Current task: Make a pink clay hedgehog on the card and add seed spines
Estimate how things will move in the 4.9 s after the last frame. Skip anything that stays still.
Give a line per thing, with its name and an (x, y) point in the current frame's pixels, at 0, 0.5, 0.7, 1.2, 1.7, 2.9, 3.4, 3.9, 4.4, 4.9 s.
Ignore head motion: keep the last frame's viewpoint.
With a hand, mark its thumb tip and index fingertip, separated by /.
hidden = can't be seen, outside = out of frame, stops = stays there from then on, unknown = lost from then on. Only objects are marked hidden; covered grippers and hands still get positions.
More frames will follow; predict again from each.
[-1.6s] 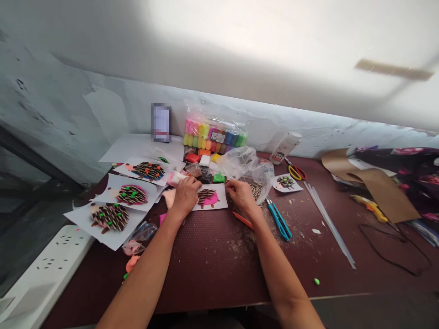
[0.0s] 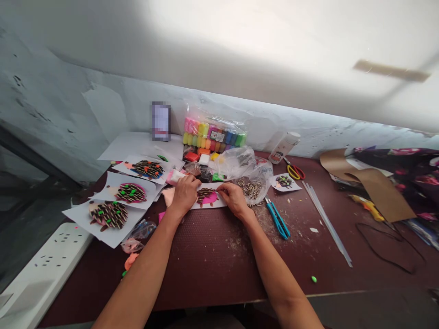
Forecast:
right hand: (220, 192)/(215, 191) (219, 191)/(215, 192) (218, 190)/(214, 192) (217, 190)/(214, 192) (232, 186)/(229, 187) (231, 187)/(227, 186) (221, 188)/(216, 188) (221, 192)/(217, 192) (219, 192)/(214, 192) (216, 192)/(213, 192)

